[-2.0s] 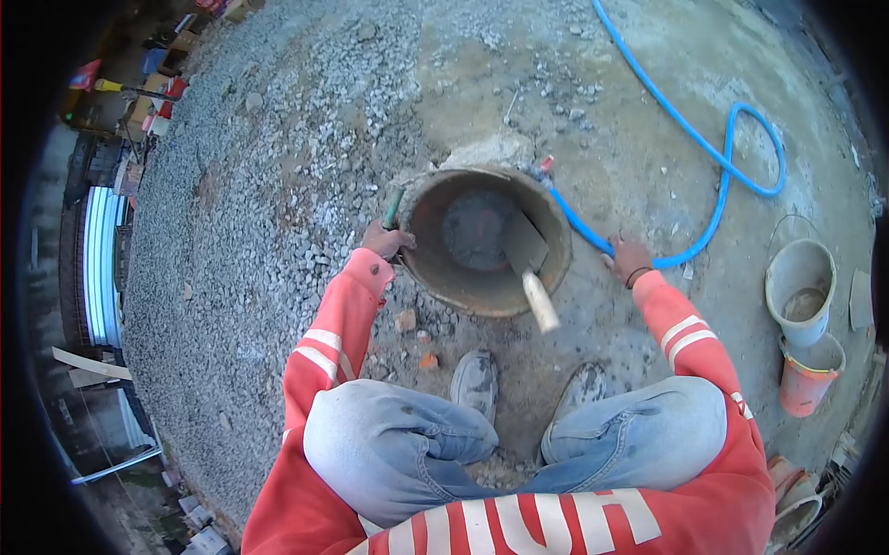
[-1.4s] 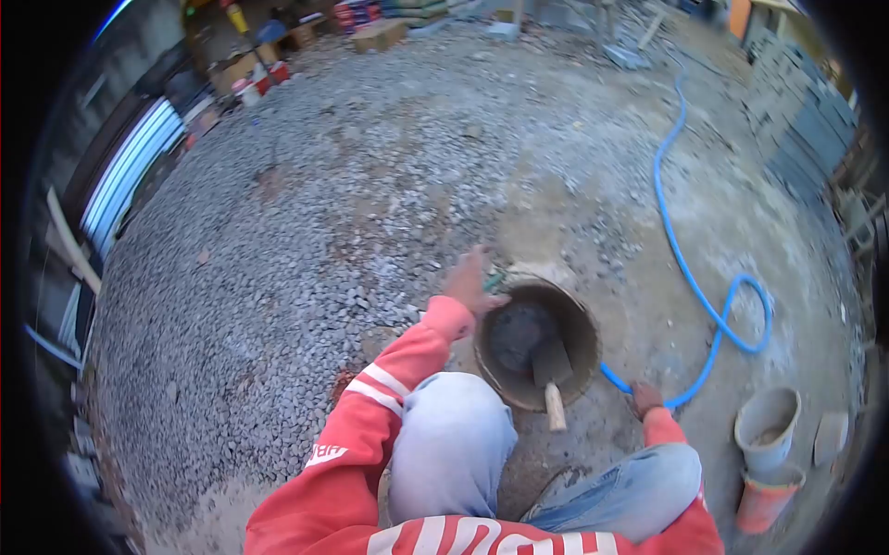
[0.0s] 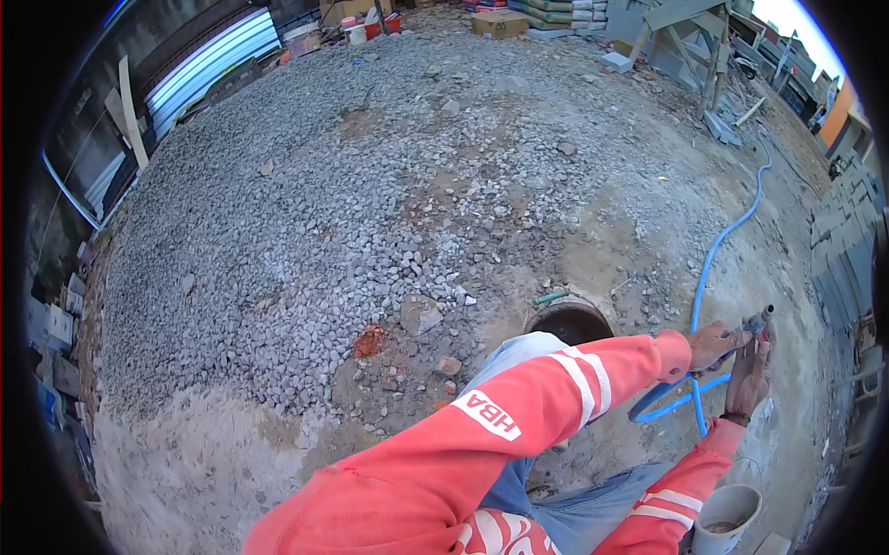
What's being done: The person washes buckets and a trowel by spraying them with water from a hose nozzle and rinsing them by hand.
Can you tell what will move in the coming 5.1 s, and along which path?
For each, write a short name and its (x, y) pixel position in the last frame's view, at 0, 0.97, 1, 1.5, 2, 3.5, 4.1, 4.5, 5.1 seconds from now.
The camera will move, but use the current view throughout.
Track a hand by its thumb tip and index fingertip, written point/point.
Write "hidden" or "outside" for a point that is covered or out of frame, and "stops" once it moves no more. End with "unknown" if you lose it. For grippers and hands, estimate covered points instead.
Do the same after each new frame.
orange bucket with green-grip wire handle: (569, 322) (569, 322) (569, 322) (569, 322) (554, 341) outside outside stops
trowel with wooden handle: (560, 402) (560, 402) (560, 402) (560, 402) hidden outside hidden hidden hidden
blue hose with nozzle: (729, 344) (736, 359) (743, 365) outside outside outside outside hidden hidden
left hand: (748, 334)/(732, 353) (749, 339)/(729, 365) (755, 345)/(734, 370) outside/(700, 548) (573, 326)/(595, 324) outside outside unknown
right hand: (766, 344)/(766, 319) (768, 361)/(759, 361) (771, 367)/(762, 368) outside outside unknown

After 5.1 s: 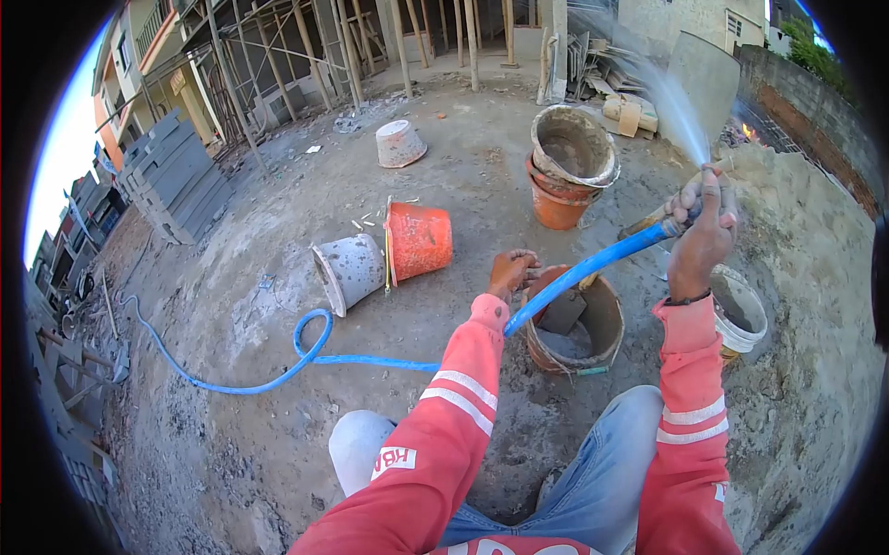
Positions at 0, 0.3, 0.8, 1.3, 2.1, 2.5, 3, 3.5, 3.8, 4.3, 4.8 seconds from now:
blue hose with nozzle: (672, 226) (661, 231) (647, 239) (648, 235) (580, 286) (586, 318) (643, 339) (618, 339) (602, 351) (617, 368) (600, 370)
left hand: (532, 255)/(535, 254) (538, 264)/(541, 264) (545, 269)/(547, 270) (537, 263)/(540, 263) (527, 227)/(545, 227) (592, 247)/(594, 263) (649, 355)/(627, 353) (622, 348)/(605, 366) (613, 347)/(599, 365) (625, 373)/(610, 390) (577, 308)/(582, 301)
right hand: (712, 174)/(706, 166) (692, 174)/(684, 166) (673, 180)/(667, 172) (681, 179)/(678, 171) (567, 238)/(571, 232) (576, 272)/(575, 271) (676, 302)/(655, 300) (619, 270)/(611, 275) (655, 299)/(624, 297) (626, 332)/(618, 326) (598, 334)/(593, 334)

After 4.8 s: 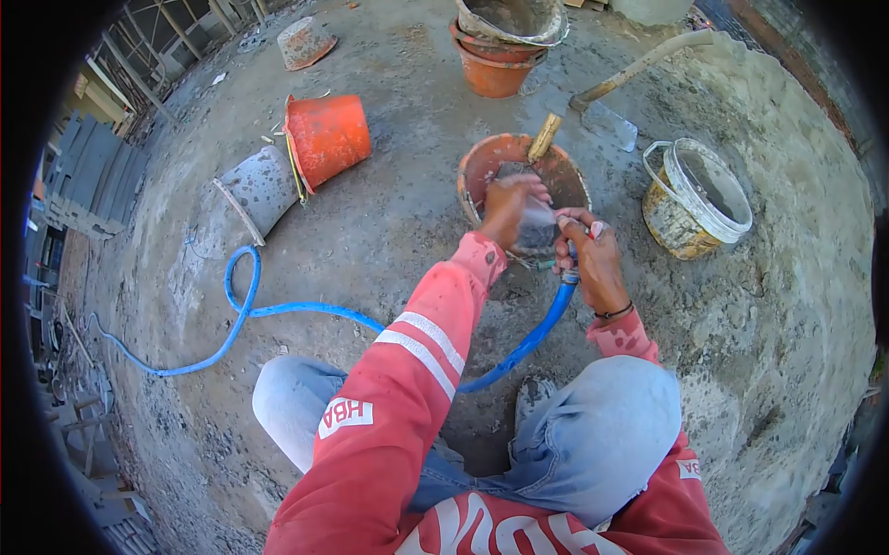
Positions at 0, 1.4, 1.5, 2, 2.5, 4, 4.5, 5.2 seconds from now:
orange bucket with green-grip wire handle: (524, 197) (531, 190) (538, 191) (526, 196) (553, 206) (597, 134) (588, 162) (561, 155)
trowel with wooden handle: (535, 153) (535, 153) (535, 153) (535, 153) (571, 170) (655, 158) (639, 168) (606, 146)
blue hose with nozzle: (569, 266) (623, 319) (611, 315) (577, 277) (621, 297) (650, 283) (643, 267) (634, 230)
left hand: (530, 185)/(535, 176) (570, 247)/(576, 219) (572, 192)/(565, 169) (475, 174)/(462, 179) (508, 178)/(496, 179) (617, 161)/(612, 133) (570, 138)/(564, 135) (518, 118)/(519, 115)
right hand: (562, 219)/(556, 219) (628, 276)/(625, 271) (612, 272)/(609, 269) (569, 248)/(569, 243) (625, 256)/(621, 252) (650, 268)/(652, 264) (642, 253)/(643, 247) (630, 211)/(627, 209)

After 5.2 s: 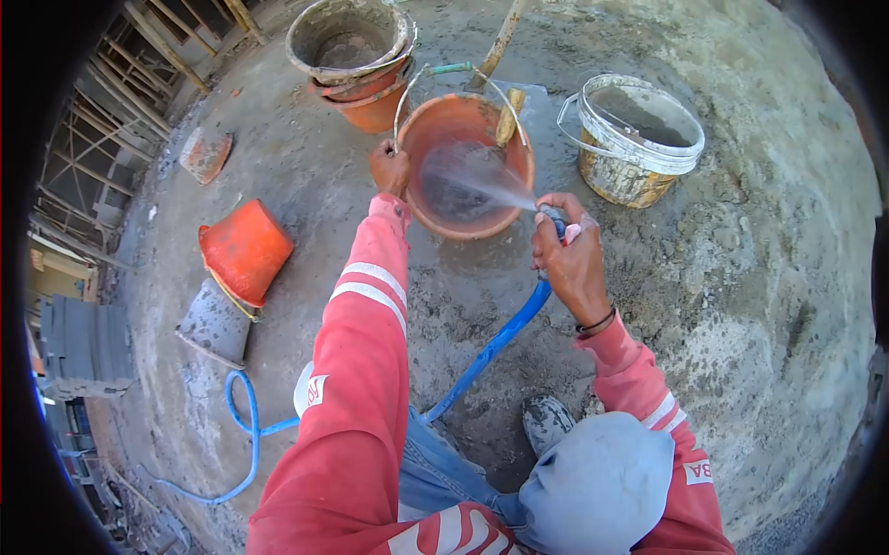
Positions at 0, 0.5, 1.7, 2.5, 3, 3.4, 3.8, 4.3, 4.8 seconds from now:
orange bucket with green-grip wire handle: (464, 165) (467, 169) (447, 157) stops
trowel with wooden handle: (504, 135) (479, 147) (468, 121) (453, 104) (438, 143) (443, 193) (438, 190) (400, 145) (363, 136)
blue hose with nozzle: (553, 236) (487, 231) (531, 182) (550, 194) (536, 203) (485, 184) (476, 178) (544, 166) (525, 202)
left hand: (402, 151)/(402, 147) (404, 154)/(403, 151) (442, 126)/(430, 123) (464, 104)/(446, 107) (442, 129)/(438, 127) (431, 197)/(425, 189) (429, 192)/(425, 188) (393, 177)/(389, 179) (399, 158)/(382, 166)
right hand: (538, 217)/(536, 214) (468, 211)/(475, 200) (519, 170)/(519, 163) (539, 179)/(539, 176) (525, 188)/(522, 182) (471, 165)/(469, 160) (463, 160)/(463, 155) (534, 139)/(534, 137) (512, 185)/(511, 181)

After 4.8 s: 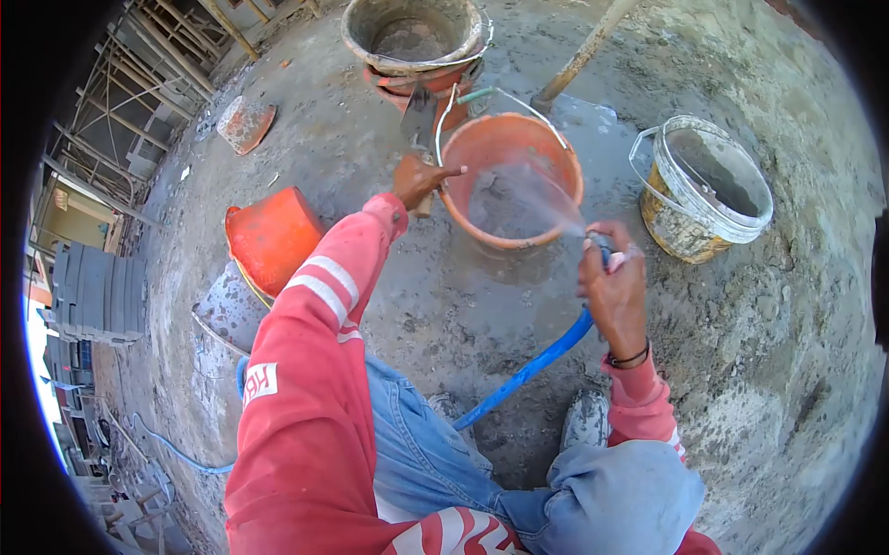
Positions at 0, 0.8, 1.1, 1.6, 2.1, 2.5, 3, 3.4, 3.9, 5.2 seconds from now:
orange bucket with green-grip wire handle: (510, 180) (563, 164) (563, 169) (548, 68) (549, 96) (529, 147) (527, 189) (513, 188) stops
trowel with wooden handle: (421, 142) (586, 106) (566, 95) outside outside (468, 32) (512, 73) (528, 93) (512, 119) (504, 73)
blue hose with nozzle: (597, 264) (651, 296) (643, 290) (640, 273) (637, 261) (621, 273) (617, 283) (601, 270) (600, 275) (607, 278)
left hand: (458, 171)/(437, 177) (559, 144)/(552, 124) (537, 137)/(530, 111) (479, 61)/(457, 47) (461, 64)/(441, 60) (478, 113)/(477, 86) (499, 144)/(487, 129) (484, 140)/(480, 121) (490, 140)/(481, 121) (488, 139)/(475, 110)
right hand: (587, 242)/(586, 235) (644, 280)/(645, 273) (638, 276)/(640, 267) (633, 257)/(636, 243) (627, 244)/(630, 229) (612, 257)/(611, 244) (607, 262)/(605, 254) (595, 249)/(588, 245) (592, 255)/(586, 248) (603, 254)/(594, 250)

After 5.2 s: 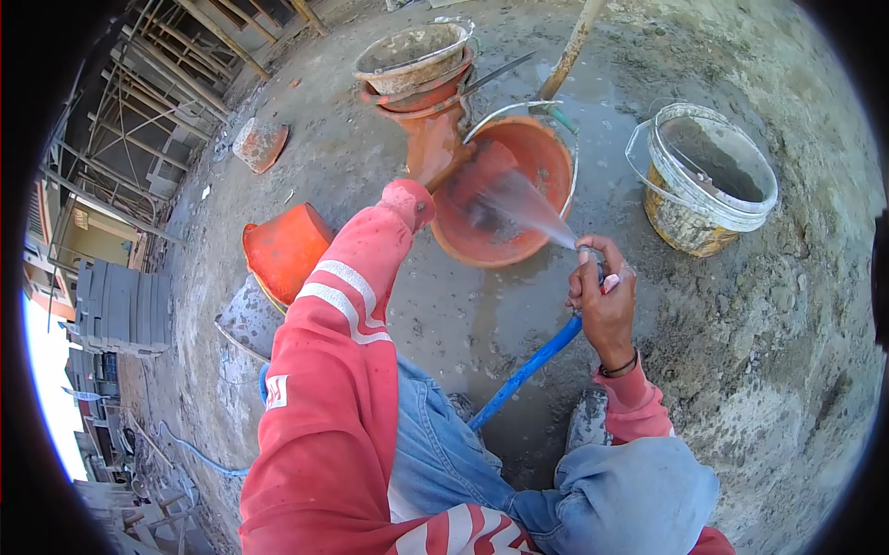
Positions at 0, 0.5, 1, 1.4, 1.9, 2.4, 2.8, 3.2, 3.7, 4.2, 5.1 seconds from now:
orange bucket with green-grip wire handle: (501, 191) (501, 192) (500, 190) (500, 188) (500, 190) (520, 199) (522, 70) (519, 53) (376, 156) (381, 172) (381, 172)
trowel with wooden handle: (481, 82) (482, 84) (483, 81) (484, 77) (486, 84) (508, 89) (587, 86) outside (279, 199) (330, 230) (507, 152)
blue hose with nozzle: (589, 275) (589, 269) (563, 260) (572, 263) (572, 268) (600, 274) (619, 276) (637, 287) (637, 273) (637, 255) (562, 198)
left hand: (474, 147)/(460, 120) (474, 147)/(462, 124) (473, 146)/(462, 120) (473, 145)/(463, 118) (475, 145)/(462, 120) (493, 161)/(484, 146) (539, 113)/(546, 85) (459, 38)/(439, 31) (324, 196)/(319, 198) (348, 216)/(361, 228) (517, 168)/(511, 176)
right hand: (583, 251)/(575, 248) (580, 246)/(573, 241) (554, 239)/(552, 234) (562, 245)/(559, 239) (562, 251)/(559, 245) (592, 249)/(589, 245) (616, 253)/(614, 249) (638, 265)/(635, 262) (639, 250)/(637, 248) (631, 230)/(630, 231) (551, 182)/(549, 180)

